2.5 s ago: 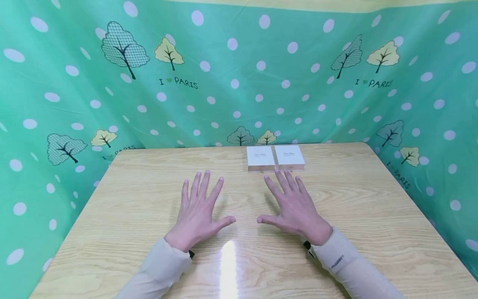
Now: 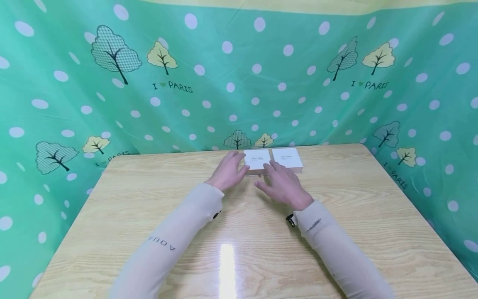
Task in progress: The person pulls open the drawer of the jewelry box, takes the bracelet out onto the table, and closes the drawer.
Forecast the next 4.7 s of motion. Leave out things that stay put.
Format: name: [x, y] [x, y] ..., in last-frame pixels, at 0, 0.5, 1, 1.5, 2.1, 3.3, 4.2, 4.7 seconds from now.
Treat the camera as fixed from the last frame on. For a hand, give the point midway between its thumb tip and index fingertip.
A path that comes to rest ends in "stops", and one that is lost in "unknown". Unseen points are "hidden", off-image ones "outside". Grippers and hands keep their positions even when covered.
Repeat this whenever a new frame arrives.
right hand: [258, 174] [256, 173] [255, 173] [256, 185] [258, 187] [256, 188] stops

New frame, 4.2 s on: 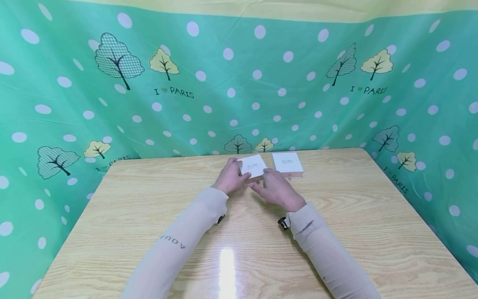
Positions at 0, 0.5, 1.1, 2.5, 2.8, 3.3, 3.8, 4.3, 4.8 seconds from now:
white jewelry box with pink drawer: [253, 168] [252, 168] [252, 168] [248, 170] [248, 170] [247, 171] [246, 171] stops
left hand: [244, 173] [243, 173] [241, 171] [238, 174] [237, 174] [236, 174] [235, 175] [236, 178] [236, 180]
right hand: [257, 192] [254, 192] [253, 189] [247, 184] stops

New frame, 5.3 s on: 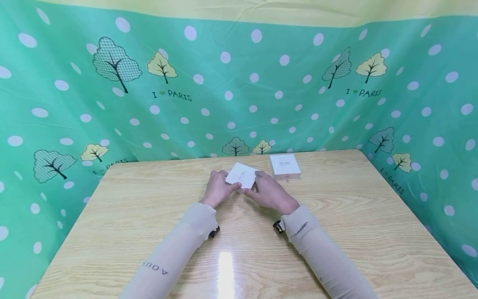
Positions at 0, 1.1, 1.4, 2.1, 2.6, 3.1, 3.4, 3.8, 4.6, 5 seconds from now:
white jewelry box with pink drawer: [241, 177] [241, 178] [240, 178] [237, 179] [235, 179] [233, 180] [233, 180] [231, 180] stops
left hand: [232, 183] [227, 180] [228, 180] [226, 182] [224, 182] [221, 183] [220, 184] [218, 184] stops
right hand: [244, 189] [253, 180] [252, 182] [249, 181] [247, 182] [244, 183] [243, 182] [243, 182] stops

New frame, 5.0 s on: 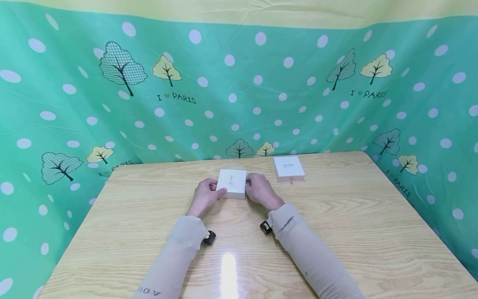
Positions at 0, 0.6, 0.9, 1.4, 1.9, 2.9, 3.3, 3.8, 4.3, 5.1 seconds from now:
white jewelry box with pink drawer: [232, 184] [229, 184] [228, 185] [226, 185] [224, 186] [218, 186] [216, 187] [212, 188] stops
left hand: [219, 188] [216, 188] [215, 189] [213, 190] [210, 191] [204, 193] [201, 194] [198, 194] [196, 195] [193, 195]
right hand: [243, 185] [241, 185] [239, 185] [237, 186] [235, 186] [229, 187] [227, 188] [224, 190] stops

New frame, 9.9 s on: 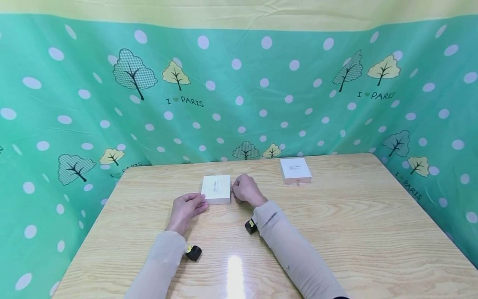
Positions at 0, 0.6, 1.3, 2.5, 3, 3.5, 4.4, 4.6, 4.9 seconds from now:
right hand: [230, 192] [232, 191] [235, 191] [237, 191] [240, 191] [241, 191] [243, 191] stops

